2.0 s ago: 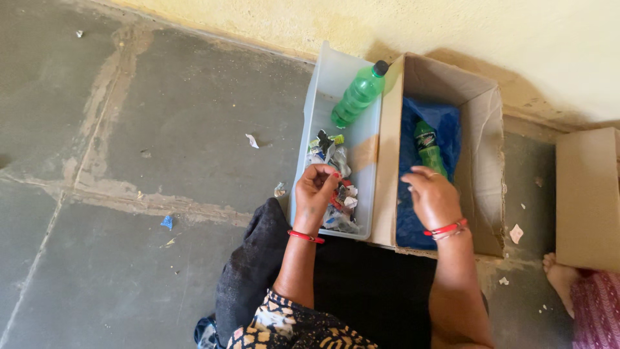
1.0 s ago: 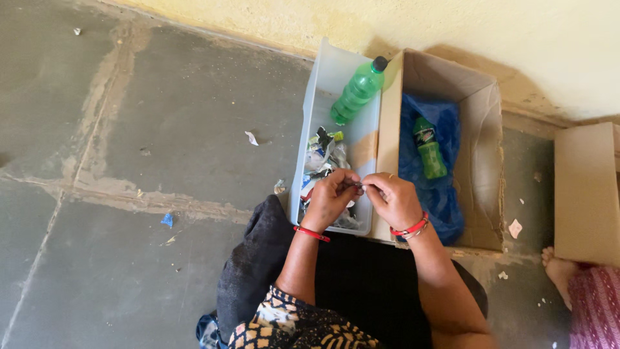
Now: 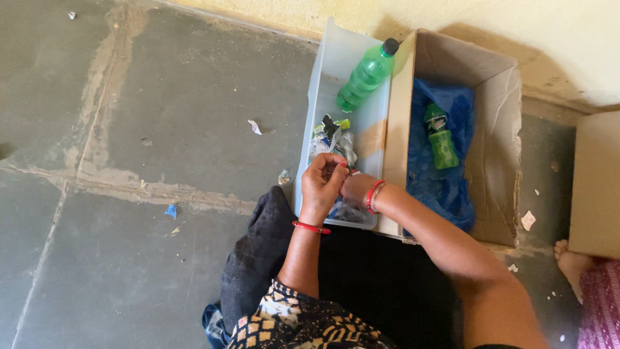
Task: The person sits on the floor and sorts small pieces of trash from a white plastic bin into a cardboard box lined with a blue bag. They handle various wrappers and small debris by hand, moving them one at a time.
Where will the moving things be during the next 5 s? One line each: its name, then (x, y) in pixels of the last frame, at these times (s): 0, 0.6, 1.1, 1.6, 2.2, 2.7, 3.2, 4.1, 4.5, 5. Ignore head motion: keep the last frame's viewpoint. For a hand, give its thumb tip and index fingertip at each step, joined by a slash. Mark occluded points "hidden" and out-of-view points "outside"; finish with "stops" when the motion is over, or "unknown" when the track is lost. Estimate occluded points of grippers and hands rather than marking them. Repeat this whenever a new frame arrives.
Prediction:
small pale scrap: hidden (361, 175) hidden hidden hidden (354, 174) (415, 162) hidden hidden hidden
black and silver wrapper: hidden hidden hidden hidden hidden hidden hidden hidden (389, 171) (492, 148)
left hand: (343, 166)/(342, 162) (354, 174)/(354, 172) (340, 165)/(338, 159) (338, 165)/(337, 160) (337, 164)/(336, 160) (347, 169)/(345, 163) (339, 166)/(339, 161) (324, 160)/(323, 157) (366, 189)/(362, 177) (345, 181)/(343, 176)
right hand: (350, 194)/(344, 193) (402, 176)/(400, 170) (368, 185)/(355, 181) (345, 189)/(345, 186) (327, 182)/(326, 179) (355, 175)/(357, 172) (421, 163)/(421, 162) (323, 175)/(319, 170) (375, 187)/(372, 179) (471, 172)/(476, 157)

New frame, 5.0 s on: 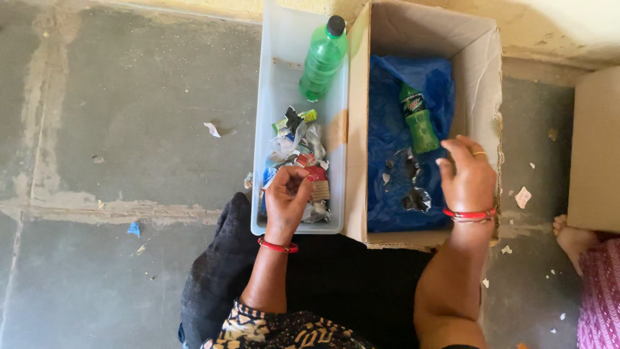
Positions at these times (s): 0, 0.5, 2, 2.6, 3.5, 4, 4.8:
small brown cardboard square: (320, 190) (320, 190) hidden hidden hidden (342, 192) (408, 167)
left hand: (309, 180)/(306, 175) (311, 182)/(308, 170) (324, 193)/(324, 184) (322, 205)/(319, 205) (323, 209)/(322, 208) (334, 191)/(338, 186) (303, 177)/(300, 169)
right hand: (444, 158)/(447, 142) (443, 249)/(455, 233) (415, 225)/(411, 223) (405, 214)/(398, 216) (389, 204)/(382, 204) (384, 192)/(377, 192) (419, 167)/(424, 169)

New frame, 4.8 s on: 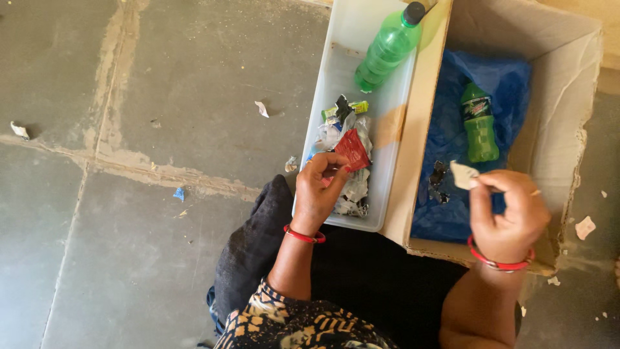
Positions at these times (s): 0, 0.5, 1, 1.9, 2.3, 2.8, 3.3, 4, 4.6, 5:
small brown cardboard square: (464, 174) (454, 165) stops
red and silver foil wrapper: (353, 150) (353, 150) (414, 194) (400, 206) (398, 209) (494, 171) hidden hidden hidden hidden
flattened red and white packet: (336, 170) (336, 170) (336, 170) (336, 170) (336, 170) (336, 170) (336, 170) (333, 172) (367, 191) (353, 180)
left hand: (346, 169)/(344, 161) (368, 199)/(361, 181) (366, 187)/(361, 175) (387, 205)/(384, 195) (384, 200)/(385, 194) (328, 159)/(328, 158) (322, 155)/(323, 151) (316, 148)/(315, 146) (377, 193)/(370, 159) (360, 176)/(353, 153)
right hand: (478, 177)/(483, 180) (460, 187)/(468, 170) (440, 193)/(446, 173) (396, 205)/(399, 190) (402, 201)/(403, 199) (521, 180)/(527, 177) (412, 174)/(415, 163) (342, 151)/(337, 154) (394, 184)/(390, 174) (424, 182)/(418, 175)

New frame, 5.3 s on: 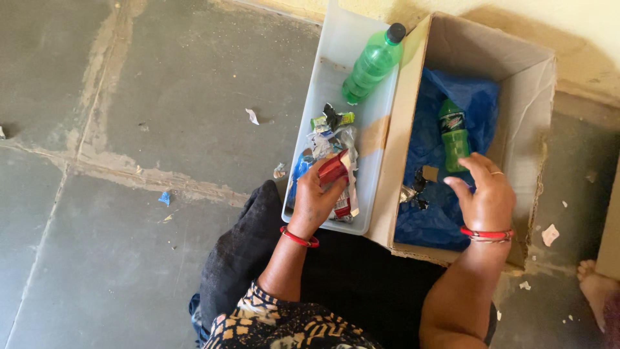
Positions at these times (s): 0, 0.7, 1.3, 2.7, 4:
flattened red and white packet: (337, 180) (351, 192) (363, 194) (417, 207) (417, 207)
left hand: (344, 179)/(339, 159) (355, 192)/(353, 178) (365, 198)/(364, 184) (340, 171)/(336, 160) (362, 201)/(362, 196)
right hand: (455, 174)/(468, 158) (368, 202)/(373, 178) (383, 197)/(384, 183) (430, 177)/(436, 163) (377, 202)/(382, 186)

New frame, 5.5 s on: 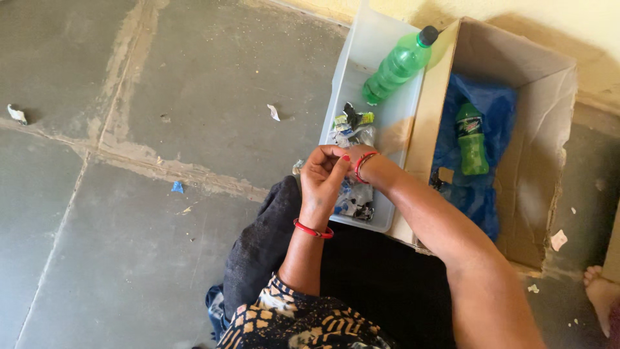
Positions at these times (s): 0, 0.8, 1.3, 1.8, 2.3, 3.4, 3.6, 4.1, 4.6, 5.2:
tan paper scrap: hidden (403, 192) (456, 177) hidden hidden hidden hidden hidden hidden hidden
translucent white plastic strip: hidden hidden hidden hidden hidden (375, 164) (392, 175) (398, 182) (471, 172) (441, 164)
left hand: (344, 159)/(343, 152) (389, 196)/(388, 179) (363, 173)/(362, 167) (348, 162)/(345, 152) (344, 156)/(340, 147) (377, 186)/(374, 175) (385, 195)/(384, 186) (388, 199)/(388, 189) (363, 174)/(362, 169) (355, 206)/(353, 200)
right hand: (344, 161)/(338, 158) (400, 200)/(401, 185) (459, 179)/(467, 170) (361, 168)/(358, 158) (372, 163)/(367, 161) (392, 211)/(391, 196) (393, 200)/(397, 185) (394, 203)/(398, 196) (484, 182)/(490, 178) (455, 186)/(463, 179)

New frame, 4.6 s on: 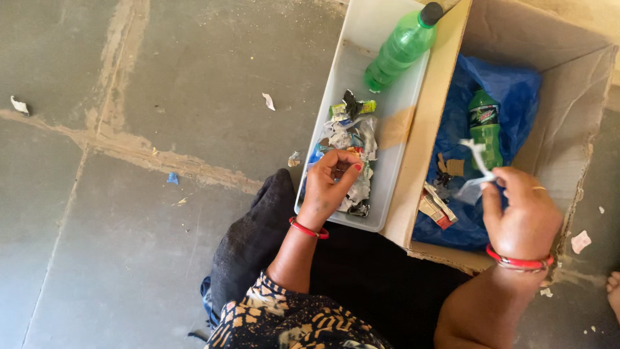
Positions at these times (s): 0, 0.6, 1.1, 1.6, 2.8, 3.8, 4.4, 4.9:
translucent white plastic strip: (478, 169) (443, 159) (443, 159) (443, 159) hidden hidden hidden hidden
crumpled printed clear wrapper: hidden (357, 175) (367, 183) (407, 199) (468, 180) stops
left hand: (358, 169)/(357, 163) (354, 199)/(354, 193) (370, 186)/(373, 185) (382, 205)/(384, 200) (334, 150)/(330, 145) (374, 194)/(377, 182) (378, 196)/(379, 184) (357, 172)/(356, 161)
right hand: (491, 181)/(499, 176) (458, 185)/(466, 177) (446, 184)/(453, 174) (409, 199)/(409, 187) (369, 165)/(377, 164) (406, 202)/(401, 188) (404, 195)/(403, 193) (478, 183)/(488, 173)

